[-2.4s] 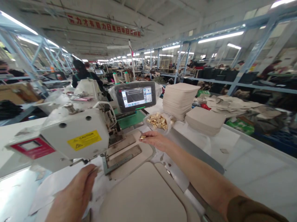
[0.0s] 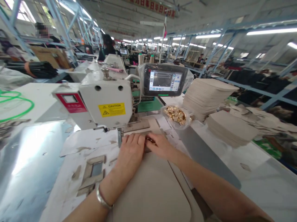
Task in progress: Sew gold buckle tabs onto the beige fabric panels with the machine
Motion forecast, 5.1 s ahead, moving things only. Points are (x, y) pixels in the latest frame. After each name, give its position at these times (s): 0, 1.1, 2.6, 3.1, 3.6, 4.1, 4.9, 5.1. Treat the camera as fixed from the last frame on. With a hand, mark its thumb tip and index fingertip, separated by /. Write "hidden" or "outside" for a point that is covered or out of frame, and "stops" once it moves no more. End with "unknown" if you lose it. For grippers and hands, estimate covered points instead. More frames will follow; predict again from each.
gold buckle: (148, 139) hidden (153, 128) (153, 126) (154, 127) (153, 128) hidden hidden
left hand: (141, 144)/(144, 139) (142, 143)/(137, 131) (144, 144)/(138, 131) (143, 144)/(137, 131) (144, 143)/(138, 131) (143, 144)/(138, 131) (145, 143)/(136, 136) (139, 145)/(132, 136)
right hand: (147, 142)/(146, 144) (148, 127)/(150, 129) (147, 128)/(152, 127) (149, 127)/(152, 125) (148, 128)/(152, 127) (149, 130)/(153, 128) (150, 129)/(153, 130) (151, 129)/(153, 130)

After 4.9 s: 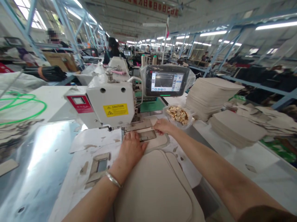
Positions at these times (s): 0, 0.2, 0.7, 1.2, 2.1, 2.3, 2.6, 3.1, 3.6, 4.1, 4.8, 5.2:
beige fabric panel: (152, 139) (152, 139) (152, 139) (152, 139) (152, 139) (152, 139) (152, 139) (152, 139) (152, 139) (148, 142) (245, 198) hidden
beige fabric panel: (151, 191) (151, 191) (151, 191) (151, 191) (151, 191) (151, 191) (151, 191) (151, 191) (154, 195) (154, 198) (156, 196) (182, 158)
beige fabric tab: (144, 130) (144, 131) (140, 131) (126, 134) (132, 131) (136, 129) (139, 129) (141, 131) (141, 129) (140, 129) hidden hidden
left hand: (147, 142)/(139, 135) (142, 144)/(135, 135) (136, 144)/(131, 137) (122, 145)/(116, 142) (123, 145)/(122, 137) (125, 150)/(126, 143) (131, 157)/(131, 150) (136, 171)/(137, 163) (137, 171)/(137, 159) (140, 170)/(144, 165) (150, 163)/(152, 165) (148, 168)/(152, 157)
right hand: (153, 129)/(155, 130) (154, 129)/(155, 130) (150, 129)/(153, 131) (138, 133)/(140, 134) (143, 129)/(143, 130) (148, 128)/(150, 128) (153, 127)/(154, 127) (154, 128)/(155, 128) (155, 127)/(155, 129) (155, 126)/(155, 125) (219, 162)/(214, 148) (188, 140)/(186, 138)

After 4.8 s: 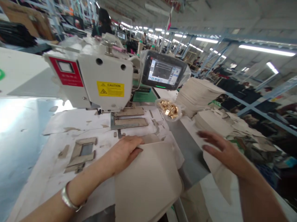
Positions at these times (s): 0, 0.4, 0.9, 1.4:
beige fabric panel: (146, 176) (171, 145) (140, 124) (139, 124)
left hand: (141, 148)/(143, 150) (138, 154)/(142, 144) (138, 157)/(133, 140) (135, 148)/(131, 139)
right hand: (202, 149)/(198, 138) (177, 131)/(175, 129) (148, 114)/(148, 113) (150, 116)/(151, 108)

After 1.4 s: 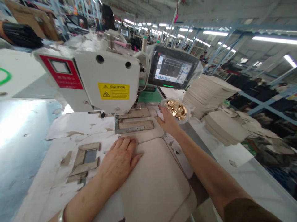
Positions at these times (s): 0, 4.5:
left hand: (141, 155)/(136, 143) (139, 129)/(137, 134)
right hand: (157, 118)/(157, 108) (154, 124)/(149, 123)

